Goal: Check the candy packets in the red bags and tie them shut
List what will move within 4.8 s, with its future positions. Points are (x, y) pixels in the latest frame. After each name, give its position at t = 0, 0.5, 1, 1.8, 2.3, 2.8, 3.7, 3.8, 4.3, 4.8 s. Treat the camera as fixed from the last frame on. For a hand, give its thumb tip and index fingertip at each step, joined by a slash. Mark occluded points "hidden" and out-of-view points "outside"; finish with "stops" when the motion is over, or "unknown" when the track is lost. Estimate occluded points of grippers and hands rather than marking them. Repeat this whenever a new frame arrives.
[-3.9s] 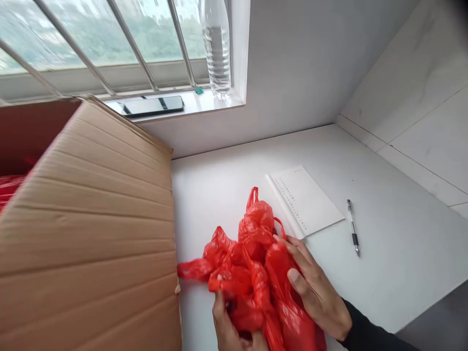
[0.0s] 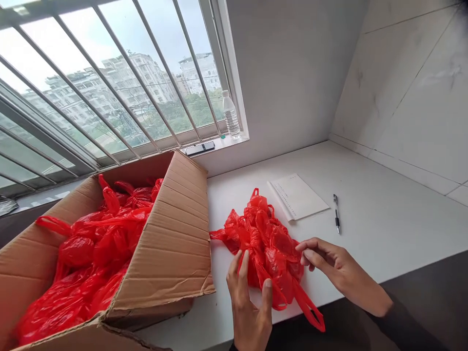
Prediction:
red plastic bag of candy packets: (282, 263) (282, 263) (281, 237) (261, 222) (265, 232) (269, 228) (273, 233) (275, 235) (283, 233) (277, 231)
small knotted red plastic bag: hidden hidden hidden (275, 204) (260, 205) stops
knotted red plastic bag with loop handle: (252, 265) (255, 240) (245, 234) (233, 216) (238, 208) stops
round knotted red plastic bag: (257, 211) (257, 211) (261, 194) (253, 183) stops
left hand: (260, 277)/(248, 253) (257, 244)/(251, 223) (280, 256)/(272, 228) (251, 241)/(245, 222) (216, 240)/(205, 225) (224, 238)/(215, 224) (265, 249)/(267, 238) (262, 242)/(264, 229) (275, 241)/(271, 223) (263, 247)/(265, 232)
right hand: (304, 248)/(295, 250) (289, 208)/(282, 203) (266, 198)/(264, 184) (272, 208)/(268, 198) (275, 235)/(269, 213) (283, 229)/(278, 223) (288, 236)/(282, 232) (291, 237)/(283, 234) (296, 207)/(291, 203) (288, 224)/(284, 219)

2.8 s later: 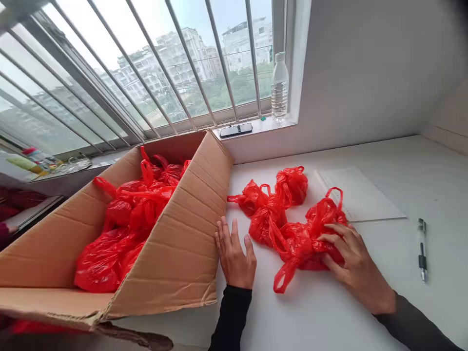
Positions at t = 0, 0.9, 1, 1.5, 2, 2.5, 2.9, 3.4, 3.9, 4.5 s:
red plastic bag of candy packets: (307, 246) (316, 259) (318, 263) (332, 265) (325, 261) (326, 264) (331, 263) (317, 264) (316, 273) (315, 276)
left hand: (247, 238)/(239, 220) (300, 276)/(305, 262) (296, 263)/(301, 246) (315, 269)/(314, 243) (297, 271)/(304, 255) (282, 262)/(279, 248) (268, 257)/(270, 251) (282, 257)/(285, 255) (303, 279)/(289, 280) (284, 273)/(274, 263)
right hand: (327, 251)/(320, 241) (338, 269)/(330, 262) (343, 273)/(333, 266) (359, 231)/(348, 220) (343, 255)/(338, 245) (375, 262)/(367, 248) (387, 249)/(383, 244) (348, 265)/(334, 249) (345, 288)/(357, 312) (319, 277)/(306, 272)

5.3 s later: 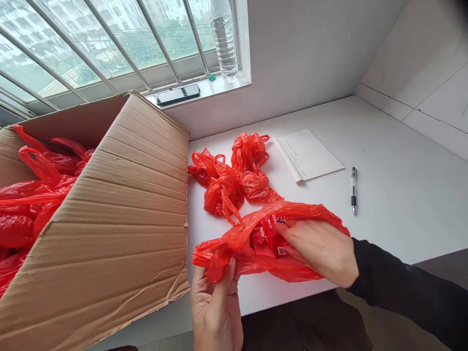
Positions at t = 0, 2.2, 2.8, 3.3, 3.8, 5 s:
left hand: (234, 253)/(226, 245) (233, 239)/(235, 236) (230, 243)/(234, 238) (232, 241)/(234, 236) (227, 240)/(229, 238) (242, 234)/(242, 237)

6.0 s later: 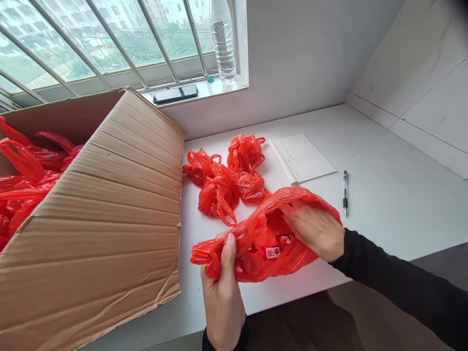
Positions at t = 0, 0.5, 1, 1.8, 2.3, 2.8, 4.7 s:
left hand: (230, 233)/(233, 232) (232, 233)/(234, 230) (231, 236)/(235, 231) (230, 234)/(234, 231) (232, 235)/(235, 233) (234, 236)/(238, 234) (229, 230)/(226, 222)

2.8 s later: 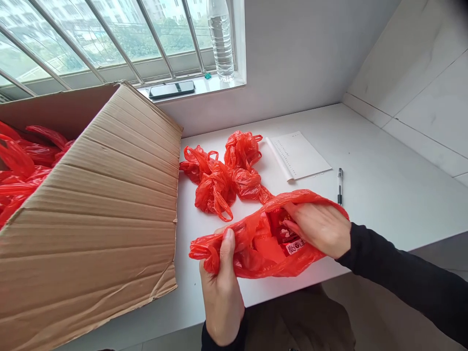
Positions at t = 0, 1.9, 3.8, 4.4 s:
left hand: (229, 230)/(233, 229) (224, 224)/(222, 217) (235, 232)/(233, 220) (234, 231)/(236, 224)
right hand: (289, 215)/(288, 217) (254, 234)/(256, 236) (294, 230)/(291, 234) (296, 219)/(297, 220)

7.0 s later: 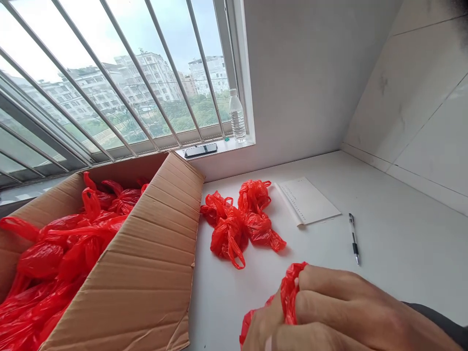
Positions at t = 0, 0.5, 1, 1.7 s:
red plastic bag of candy packets: hidden (278, 318) (277, 331) (283, 324)

